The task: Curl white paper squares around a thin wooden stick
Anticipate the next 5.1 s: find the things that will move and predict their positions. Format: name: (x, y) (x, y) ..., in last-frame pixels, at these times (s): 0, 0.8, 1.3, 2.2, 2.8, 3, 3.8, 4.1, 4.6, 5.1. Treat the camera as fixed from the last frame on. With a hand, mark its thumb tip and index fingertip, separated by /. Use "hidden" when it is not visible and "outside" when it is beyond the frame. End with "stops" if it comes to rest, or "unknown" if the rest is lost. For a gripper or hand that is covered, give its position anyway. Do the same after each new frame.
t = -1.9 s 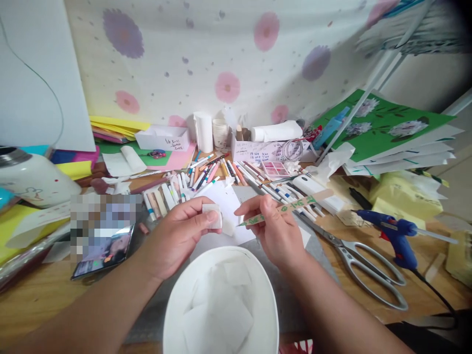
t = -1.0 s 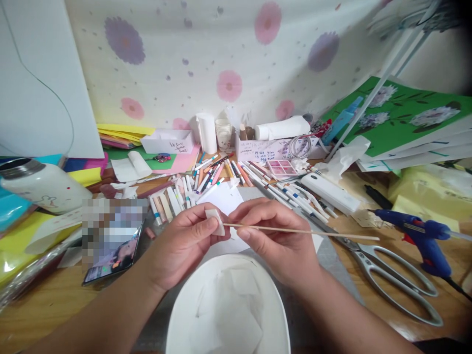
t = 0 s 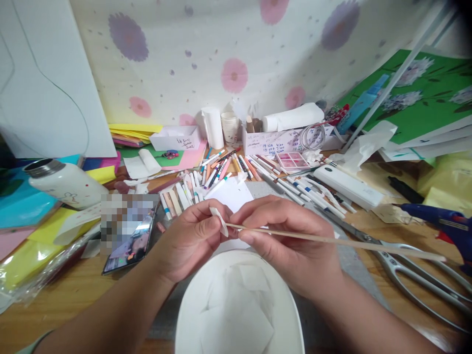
thin wooden stick with green markings: (332, 241) (339, 255) (334, 253) (334, 255) (338, 254) (341, 257) (341, 261) (340, 260) (332, 261) (320, 221)
white paper square: (220, 220) (220, 223) (218, 223) (218, 223) (218, 222) (218, 220) (230, 215) stops
left hand: (227, 219)/(221, 224) (227, 226)/(221, 226) (226, 223)/(221, 228) (223, 224)/(220, 227) (224, 224)/(220, 227) (224, 223)/(221, 224) (229, 223)/(227, 227) (228, 225)/(227, 229) (226, 217)/(225, 228) (226, 222)/(217, 215)
right hand: (238, 237)/(243, 245) (237, 242)/(241, 251) (238, 242)/(243, 249) (240, 242)/(244, 249) (239, 240)/(244, 251) (239, 238)/(243, 249) (243, 231)/(240, 242) (242, 231)/(242, 241) (241, 230)/(236, 241) (241, 224)/(250, 230)

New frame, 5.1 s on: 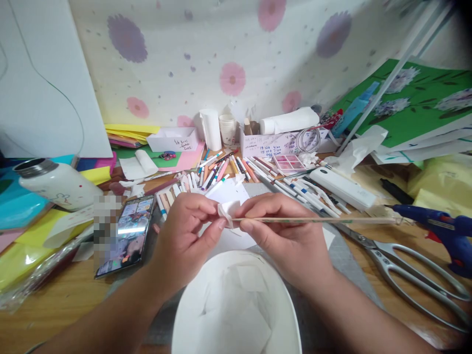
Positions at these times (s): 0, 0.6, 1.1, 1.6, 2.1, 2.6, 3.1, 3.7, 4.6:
thin wooden stick with green markings: (316, 220) (314, 218) (307, 212) (330, 195) (324, 236) (336, 218) (351, 251) (358, 259) (363, 261)
white paper square: (228, 212) (227, 209) (228, 217) (230, 221) (225, 237) (236, 277) (222, 232) (218, 235) (218, 236)
white paper square: hidden hidden hidden (254, 210) (272, 297) (275, 260) hidden hidden hidden
left hand: (224, 223)/(216, 215) (216, 221)/(230, 224) (222, 221)/(226, 222) (219, 218)/(223, 218) (223, 238)/(228, 240) (254, 307)/(242, 284) (231, 244)/(232, 241) (231, 238)/(222, 240) (230, 235)/(217, 247)
right hand: (239, 224)/(248, 230) (239, 220)/(247, 227) (250, 217)/(260, 217) (285, 201)/(295, 203) (299, 277)/(310, 262) (304, 250)/(308, 238) (247, 246)/(255, 254) (245, 250)/(252, 259) (242, 248)/(248, 257)

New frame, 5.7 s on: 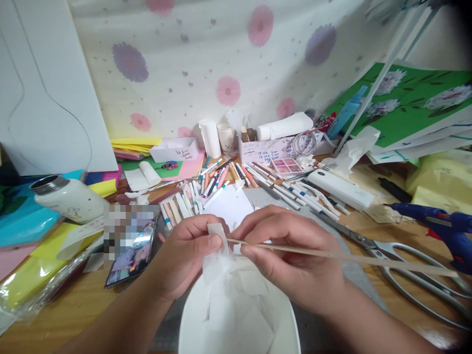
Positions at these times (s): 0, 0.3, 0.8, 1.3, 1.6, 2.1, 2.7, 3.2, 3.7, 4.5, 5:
thin wooden stick with green markings: (345, 258) (339, 259) (337, 255) (341, 278) (334, 275) (324, 235) (326, 262) (321, 234) (318, 229) (322, 238) (325, 247)
white paper square: (217, 241) (217, 242) (219, 238) (206, 250) (220, 241) (225, 242) (223, 230) (229, 239) (219, 233) (217, 247) (212, 250)
white paper square: hidden hidden hidden (233, 230) (227, 231) (231, 229) (237, 310) hidden hidden hidden hidden
left hand: (226, 239)/(218, 250) (225, 239)/(219, 250) (223, 237)/(221, 246) (212, 227)/(204, 244) (232, 238)/(223, 247) (226, 228)/(221, 248) (219, 224)/(211, 246) (228, 235)/(227, 246) (222, 231)/(224, 234) (231, 241)/(225, 246) (226, 242)/(216, 253)
right hand: (240, 248)/(244, 260) (239, 250)/(243, 262) (240, 244)/(244, 258) (244, 240)/(242, 250) (238, 246)/(238, 259) (244, 231)/(248, 243) (258, 330)/(272, 331) (243, 252)/(252, 256) (243, 250)/(252, 249) (243, 250)/(250, 252) (238, 256)/(244, 263)

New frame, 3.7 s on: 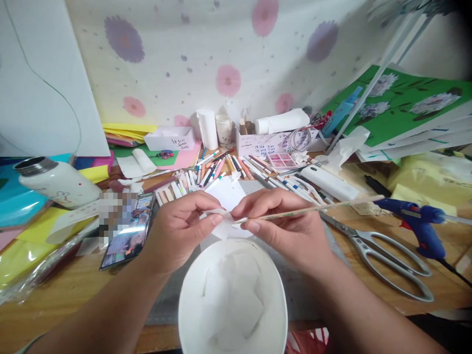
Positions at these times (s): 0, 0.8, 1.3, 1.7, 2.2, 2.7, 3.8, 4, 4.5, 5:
thin wooden stick with green markings: (310, 209) (313, 216) (315, 223) stops
white paper square: (218, 217) (216, 228) (211, 230) (211, 229) (211, 229) (211, 229) (212, 232) stops
left hand: (219, 215)/(222, 217) (229, 223)/(223, 228) (225, 224)/(215, 234) (225, 224)/(216, 236) (227, 226)/(213, 236) (227, 225)/(213, 235) (226, 229)/(214, 238) stops
right hand: (242, 229)/(250, 227) (242, 228)/(248, 229) (237, 233)/(243, 239) stops

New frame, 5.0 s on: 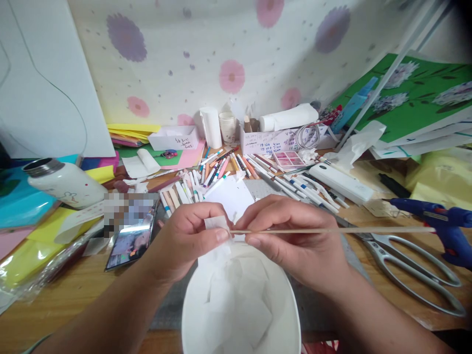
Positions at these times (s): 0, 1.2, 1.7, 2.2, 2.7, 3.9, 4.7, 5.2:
thin wooden stick with green markings: (332, 231) (340, 243) (346, 244) (337, 263) (335, 272) (334, 211) (339, 183) (303, 189)
white paper square: (215, 237) (224, 239) (226, 225) (228, 221) (229, 221) (238, 221) (244, 241) (228, 209)
left hand: (229, 233)/(216, 244) (237, 240)/(225, 245) (232, 224)/(224, 233) (236, 228)/(229, 234) (222, 218)/(224, 237) (220, 220)/(231, 203) (241, 244)/(242, 238) (231, 212)/(225, 216)
right hand: (243, 240)/(247, 247) (242, 242)/(241, 248) (243, 232)/(246, 242) (239, 236)/(236, 239) (241, 234)/(234, 239) (259, 231)/(266, 226) (266, 191)/(278, 195) (252, 202)/(257, 202)

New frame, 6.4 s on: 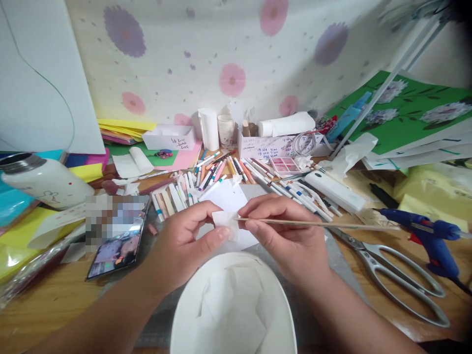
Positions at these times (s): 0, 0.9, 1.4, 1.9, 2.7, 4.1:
thin wooden stick with green markings: (319, 224) (324, 237) (332, 251) (332, 252) (329, 260) (332, 246)
white paper square: (226, 223) (216, 231) (217, 235) (219, 231) (214, 239) (213, 228)
left hand: (229, 226)/(228, 230) (222, 218)/(223, 232) (232, 224)/(228, 232) (227, 225)/(221, 230) (228, 228)/(219, 245) (222, 223)/(228, 231)
right hand: (243, 225)/(250, 230) (243, 234)/(247, 240) (242, 239)/(246, 248) (240, 237)/(241, 245) (237, 248)/(237, 251) (244, 243)/(245, 250)

